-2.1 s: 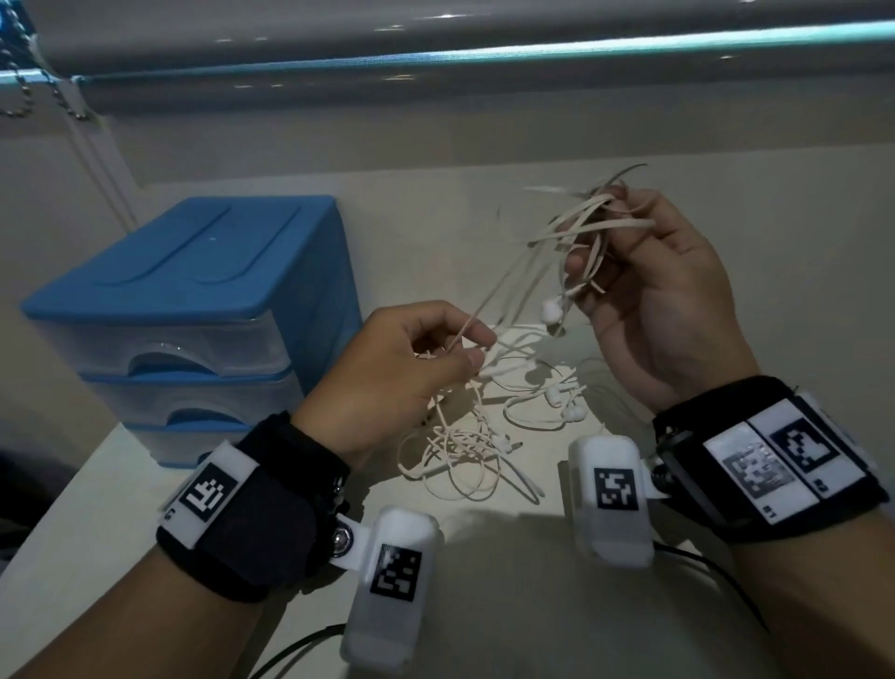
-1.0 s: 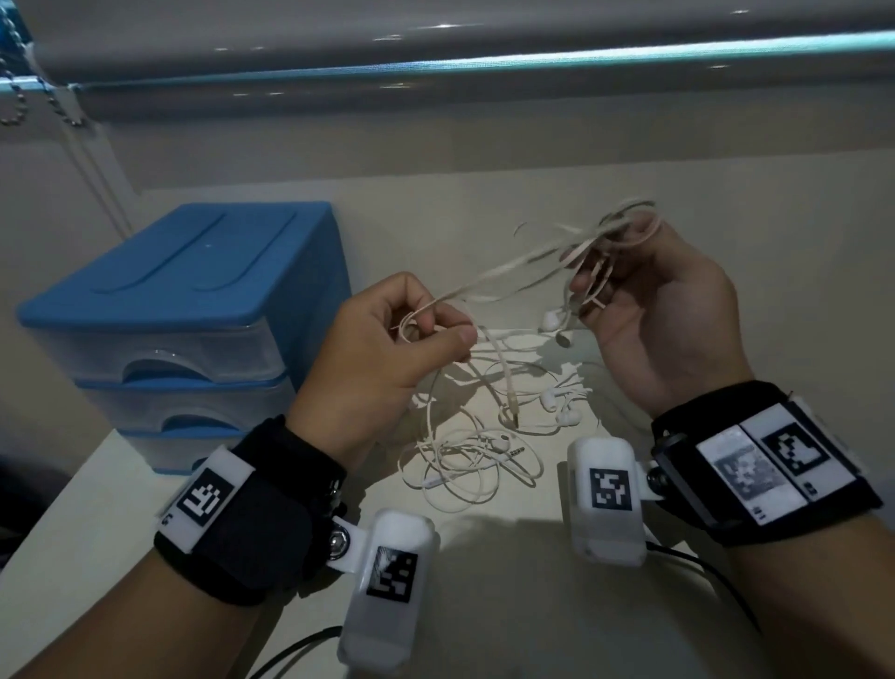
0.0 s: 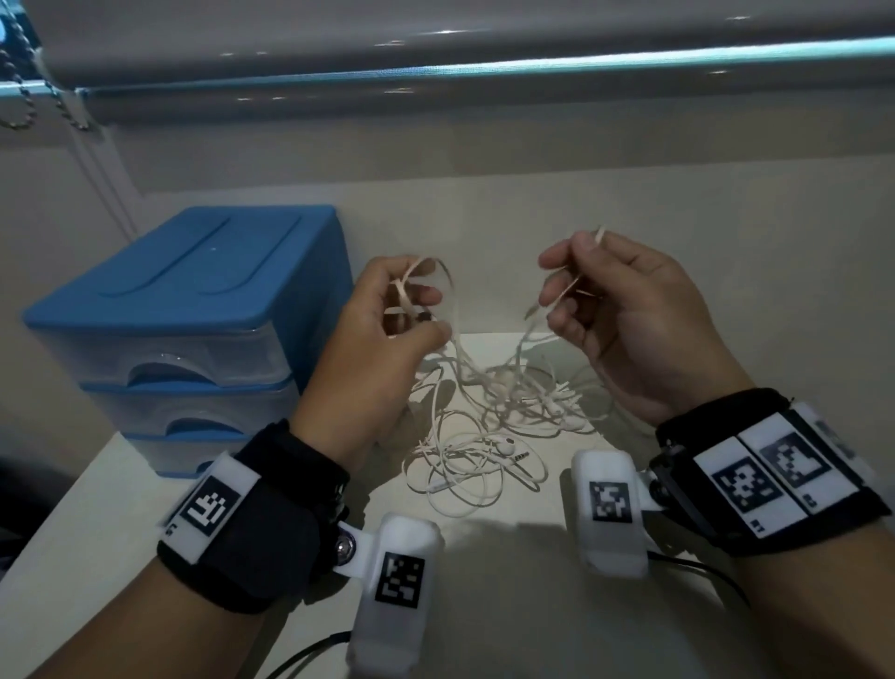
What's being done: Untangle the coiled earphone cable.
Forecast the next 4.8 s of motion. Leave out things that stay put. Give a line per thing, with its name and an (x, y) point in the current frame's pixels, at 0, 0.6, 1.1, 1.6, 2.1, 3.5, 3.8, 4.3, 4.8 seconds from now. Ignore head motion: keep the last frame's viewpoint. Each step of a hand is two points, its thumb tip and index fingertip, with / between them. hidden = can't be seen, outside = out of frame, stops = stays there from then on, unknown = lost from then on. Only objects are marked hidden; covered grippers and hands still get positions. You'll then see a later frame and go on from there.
white flat-cable earphones: (489, 357) (519, 322) (498, 334) (472, 310) (471, 323) (487, 334) (480, 332) (475, 335) (472, 331)
left hand: (443, 324)/(439, 270) (513, 377)/(492, 276) (510, 360)/(495, 356) (463, 318)/(465, 326) (465, 320)/(464, 338) (459, 313)/(454, 351) (448, 303)/(460, 311) (454, 321)/(471, 304) (446, 298)/(448, 315)
right hand: (575, 241)/(547, 265) (603, 220)/(564, 225) (549, 247)/(505, 234) (547, 275)/(519, 292) (505, 297)/(496, 276) (566, 294)/(548, 274) (565, 320)/(554, 313) (528, 284)/(524, 314) (613, 230)/(608, 253)

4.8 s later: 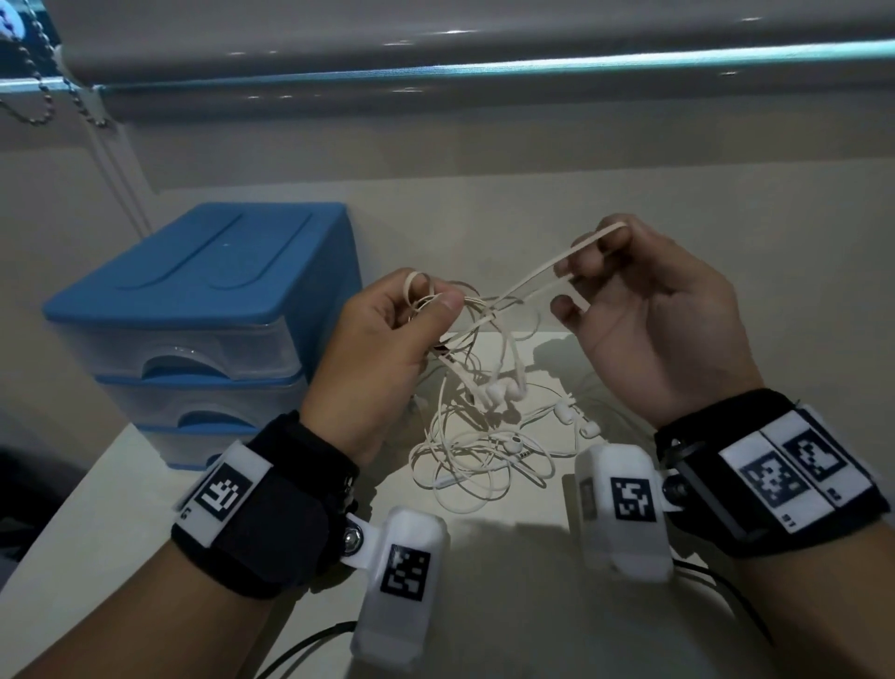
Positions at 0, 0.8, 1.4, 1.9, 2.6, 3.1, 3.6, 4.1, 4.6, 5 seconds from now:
white flat-cable earphones: (480, 329) (457, 328) (464, 332) (481, 345) (475, 332) (476, 337) (471, 326) (481, 332) (492, 344) (482, 324)
left hand: (455, 296)/(457, 313) (438, 284)/(445, 303) (455, 300)/(458, 305) (480, 303)/(477, 297) (461, 315)/(459, 322) (450, 308)/(451, 312) (456, 315)/(452, 318) (457, 306)/(471, 308) (462, 302)/(466, 318) (458, 299)/(457, 304)
right hand: (622, 230)/(618, 253) (667, 215)/(665, 219) (546, 283)/(551, 279) (490, 354)/(488, 341) (645, 215)/(635, 239) (724, 188)/(715, 212) (662, 216)/(658, 238) (632, 240)/(654, 226) (496, 351)/(499, 331) (530, 296)/(533, 298)

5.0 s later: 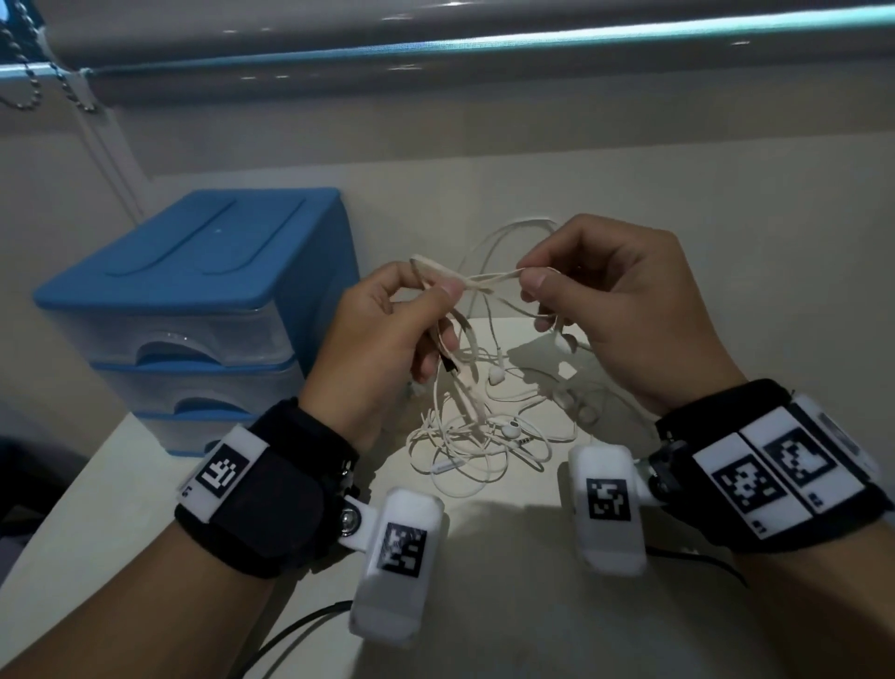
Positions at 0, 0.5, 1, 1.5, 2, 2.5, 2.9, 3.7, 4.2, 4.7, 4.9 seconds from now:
white flat-cable earphones: (478, 308) (485, 316) (492, 326) (483, 335) (490, 341) (483, 347) (481, 349) (512, 350) (505, 338) (509, 341) (517, 349)
left hand: (454, 283)/(453, 289) (487, 297)/(490, 292) (482, 294)/(486, 343) (464, 288)/(463, 334) (466, 285)/(464, 334) (468, 289)/(472, 335) (471, 287)/(474, 334) (441, 278)/(446, 323) (443, 291)/(453, 317) (452, 285)/(491, 295) (438, 283)/(467, 260)
right hand: (526, 279)/(530, 281) (521, 297)/(526, 301) (574, 229)/(568, 236) (553, 237)/(537, 288) (521, 255)/(492, 309) (595, 224)/(616, 183) (495, 293)/(493, 291) (735, 200)/(755, 218) (564, 309)/(538, 287) (526, 264)/(518, 277) (531, 263)/(521, 272)

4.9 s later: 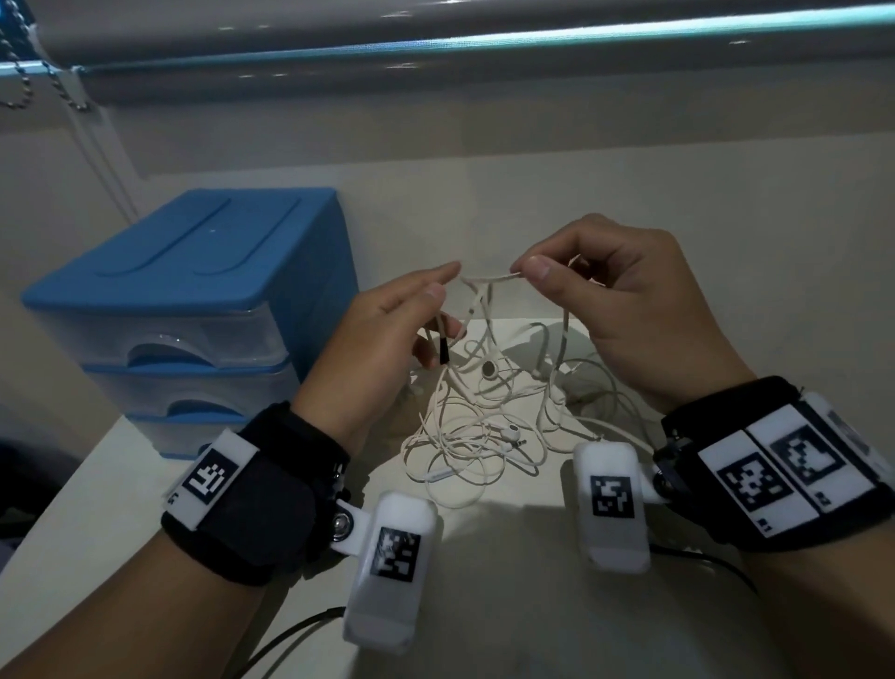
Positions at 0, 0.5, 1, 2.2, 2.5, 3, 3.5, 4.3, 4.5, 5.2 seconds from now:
white flat-cable earphones: (515, 350) (523, 358) (533, 369) (556, 344) (562, 335) (521, 347) (523, 345) (511, 344) (514, 336) (517, 347)
left hand: (435, 283)/(464, 261) (446, 319)/(465, 288) (484, 306)/(488, 318) (477, 307)/(480, 312) (474, 309)/(480, 313) (485, 319)/(484, 265) (483, 320)/(479, 290) (445, 273)/(435, 260) (431, 267)/(424, 257) (458, 273)/(452, 246)
right hand: (529, 263)/(519, 273) (561, 236)/(549, 268) (526, 259)/(521, 282) (586, 204)/(578, 242) (698, 166)/(674, 196) (505, 318)/(503, 324) (514, 279)/(509, 314) (515, 339)/(513, 344) (522, 341)/(505, 350) (529, 311)/(506, 329)

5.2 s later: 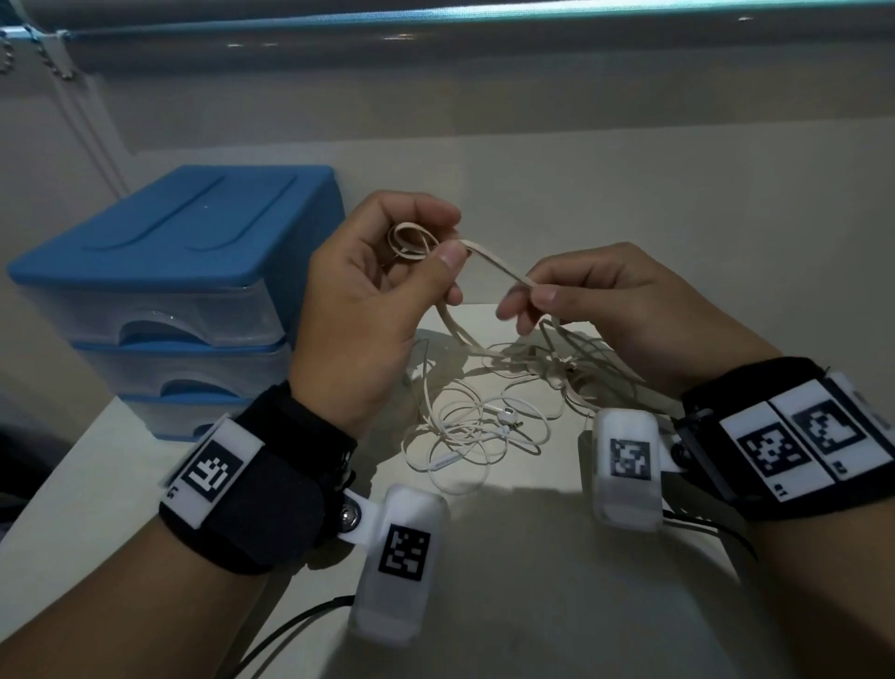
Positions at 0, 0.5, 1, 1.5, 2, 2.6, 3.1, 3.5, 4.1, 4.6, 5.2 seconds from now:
white flat-cable earphones: (517, 329) (565, 322) (568, 313) (533, 329) (585, 310) (544, 312) (575, 311) (569, 340) (569, 369) stops
white thin round-cable earphones: (466, 426) (466, 426) (466, 426) (466, 426) (466, 426) (466, 426) (466, 426) (466, 426) (456, 394) (469, 344) (494, 332)
left hand: (458, 252)/(453, 224) (468, 280)/(487, 250) (453, 256)/(489, 253) (474, 267)/(491, 299) (457, 250)/(492, 260) (465, 260)/(494, 277) (467, 299)/(482, 291) (457, 344)/(469, 324) (445, 296)/(479, 263) (449, 296)/(467, 252) (492, 360)/(503, 333)
right hand: (530, 293)/(506, 311) (571, 210)/(545, 243) (588, 218)/(570, 226) (505, 288)/(513, 308) (707, 138)/(690, 163) (516, 255)/(491, 245) (587, 214)/(568, 258) (574, 249)/(564, 283) (530, 271)/(501, 247) (620, 189)/(603, 202) (594, 204)/(576, 221)

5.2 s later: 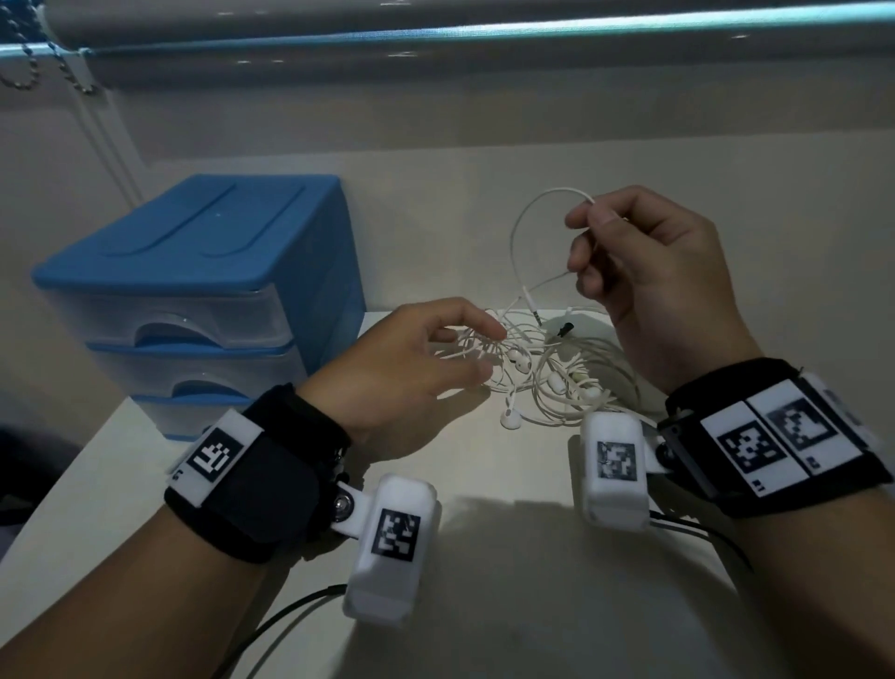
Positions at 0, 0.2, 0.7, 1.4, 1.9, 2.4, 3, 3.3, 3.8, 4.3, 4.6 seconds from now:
white thin round-cable earphones: (496, 336) (493, 335) (462, 252) (476, 288) (489, 314) (498, 303) (489, 307) (492, 311) (496, 292) (509, 293) (502, 296)
left hand: (494, 363)/(505, 337) (480, 370)/(506, 340) (442, 267)/(456, 228) (456, 272)/(456, 259) (477, 284)/(481, 259) (444, 269)/(474, 251) (455, 286)/(474, 251) (476, 295)/(478, 249) (451, 289)/(474, 257) (487, 312)/(501, 278) (503, 314)/(495, 254)
right hand: (593, 213)/(575, 229) (600, 206)/(579, 216) (666, 231)/(639, 246) (541, 257)/(536, 258) (506, 287)/(509, 300) (564, 265)/(566, 277) (498, 314)/(512, 316) (505, 303)/(516, 318) (556, 244)/(551, 273) (561, 218)/(548, 236) (526, 252)/(514, 269)

